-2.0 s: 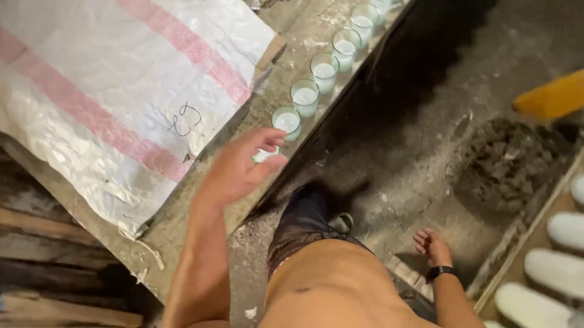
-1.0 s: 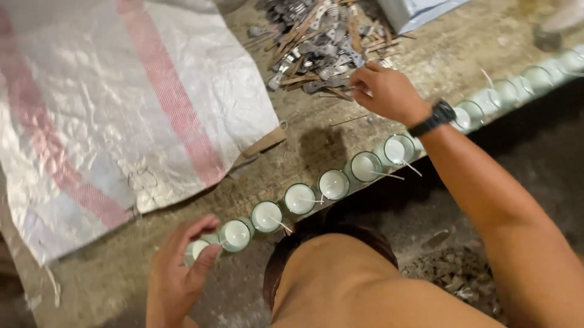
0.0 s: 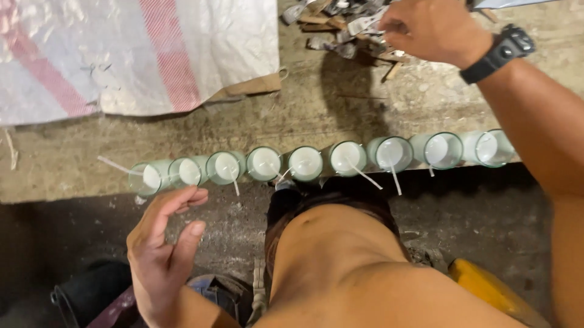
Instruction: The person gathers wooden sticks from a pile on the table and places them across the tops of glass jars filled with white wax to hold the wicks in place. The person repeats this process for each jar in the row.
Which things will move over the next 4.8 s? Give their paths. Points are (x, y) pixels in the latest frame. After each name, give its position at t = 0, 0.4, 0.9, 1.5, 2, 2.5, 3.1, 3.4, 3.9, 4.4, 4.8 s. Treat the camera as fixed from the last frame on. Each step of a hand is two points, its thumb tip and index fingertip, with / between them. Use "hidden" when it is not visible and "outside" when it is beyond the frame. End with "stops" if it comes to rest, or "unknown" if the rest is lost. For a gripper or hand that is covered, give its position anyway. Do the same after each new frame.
left hand: (199, 220)/(193, 191) (142, 245)/(135, 219) (116, 258)/(112, 231) (145, 251)/(135, 217) (170, 248)/(162, 212) (156, 244)/(153, 217) (161, 240)/(152, 211) (156, 231)/(150, 203) (154, 250)/(145, 223) (157, 217)/(153, 194) (165, 215)/(163, 190)
right hand: (384, 26)/(385, 25) (363, 57)/(361, 46) (365, 62)/(362, 61) outside outside outside outside outside outside outside outside

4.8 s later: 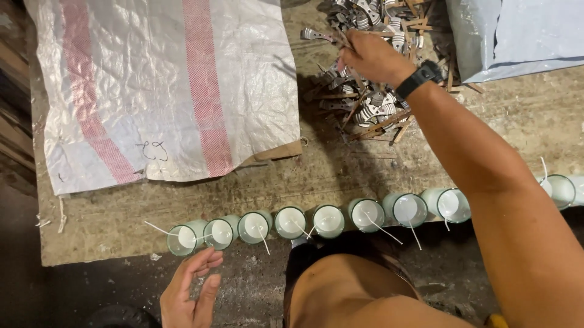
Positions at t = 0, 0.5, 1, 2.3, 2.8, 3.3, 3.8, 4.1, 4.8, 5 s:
bundle of wooden sticks: hidden hidden hidden hidden outside outside outside (573, 127) (567, 126) (569, 120)
left hand: (215, 272)/(211, 248) (211, 275)/(207, 252) (206, 279)/(201, 256) (362, 135)/(354, 134) (368, 136)/(368, 133) (366, 141)/(366, 150) (457, 119)/(457, 125) (521, 120)/(522, 120) (549, 120)/(536, 120) (539, 82)/(533, 75)
right hand: (342, 53)/(343, 59) (330, 90)/(330, 84) (334, 73)/(333, 74) (575, 251)/(580, 249) outside (582, 223)/(573, 214) outside (577, 130)/(550, 104) (576, 112)/(548, 108) (570, 119)/(543, 107)

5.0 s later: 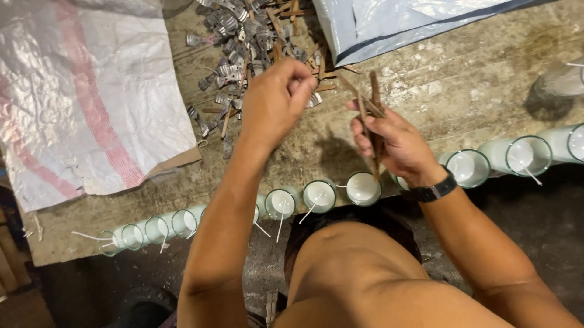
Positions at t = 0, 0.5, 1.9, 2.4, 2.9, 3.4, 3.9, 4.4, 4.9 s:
bundle of wooden sticks: (370, 120) (385, 117) (367, 60) (303, 79) (347, 55) (365, 64) (360, 65) (336, 59) (356, 47)
left hand: (316, 90)/(316, 82) (354, 100)/(355, 96) (266, 57)/(273, 58) (284, 79)/(269, 69) (274, 71)/(264, 54) (253, 72)/(249, 73) (277, 75)/(270, 77) (310, 64)/(303, 69) (298, 52)/(301, 54)
right hand: (365, 121)/(349, 108) (384, 100)/(370, 96) (358, 80)/(360, 77) (308, 94)/(313, 83) (351, 77)/(357, 75) (350, 73)/(353, 71) (348, 66)/(350, 72) (339, 36)/(322, 41) (348, 26)/(342, 29)

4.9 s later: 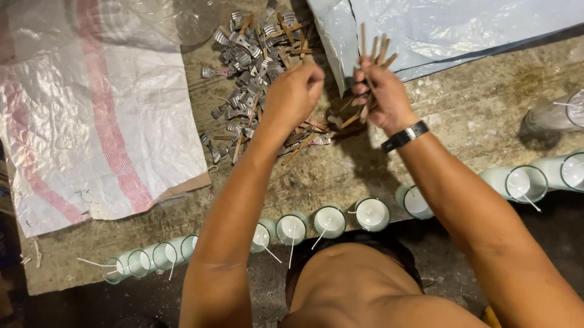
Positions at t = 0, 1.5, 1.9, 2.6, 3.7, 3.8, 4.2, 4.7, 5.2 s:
bundle of wooden sticks: (370, 80) (363, 103) (375, 81) (390, 83) (356, 95) (345, 99) (335, 94) (354, 102) (360, 100)
left hand: (317, 84)/(320, 86) (307, 132)/(301, 131) (291, 107)/(280, 100) (297, 119)/(293, 124) (300, 126)/(298, 128) (309, 129)/(306, 129) (330, 93)/(322, 92) (347, 92)/(339, 93) (326, 96)/(323, 86)
right hand: (363, 63)/(357, 65) (365, 118)/(369, 106) (365, 93)/(380, 97) (374, 68)/(379, 84) (338, 88)/(339, 92) (328, 94)/(331, 99) (327, 79)/(325, 88) (346, 77)/(339, 78) (354, 77)/(350, 80)

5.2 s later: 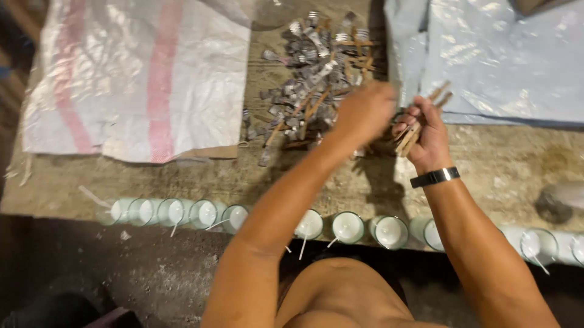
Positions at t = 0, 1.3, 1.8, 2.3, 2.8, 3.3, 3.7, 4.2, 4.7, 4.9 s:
bundle of wooden sticks: (418, 124) (368, 122) (364, 121) (374, 120) (341, 127) (357, 117) (375, 102) (428, 97) (432, 104) (463, 107)
left hand: (394, 108)/(393, 99) (301, 100)/(295, 100) (351, 123)/(349, 125) (326, 150)/(325, 150) (301, 161)/(298, 162) (309, 129)/(304, 132) (355, 111)/(351, 114) (396, 116)/(394, 113) (424, 95)/(423, 97) (384, 95)/(380, 107)
right hand: (420, 102)/(415, 104) (366, 136)/(374, 129) (355, 122)/(354, 116) (359, 132)/(367, 130) (337, 140)/(348, 138) (340, 119)/(346, 121) (361, 99)/(367, 93) (443, 72)/(440, 76) (434, 75)/(437, 79) (476, 83)/(484, 90)

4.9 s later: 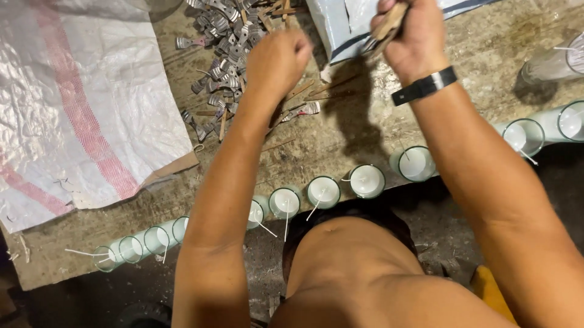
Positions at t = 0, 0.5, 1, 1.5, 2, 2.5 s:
bundle of wooden sticks: (389, 26) (322, 48) (287, 92) (285, 50) (327, 30) (378, 60)
left hand: (300, 48)/(301, 63) (271, 104)/(270, 107) (228, 110)/(226, 107) (229, 86)/(229, 88) (227, 121)/(233, 114) (244, 146)/(242, 146)
right hand: outside (321, 69)/(322, 60) (301, 98)/(291, 86) (265, 66)/(270, 46) (306, 35)/(311, 37) (377, 72)/(387, 63)

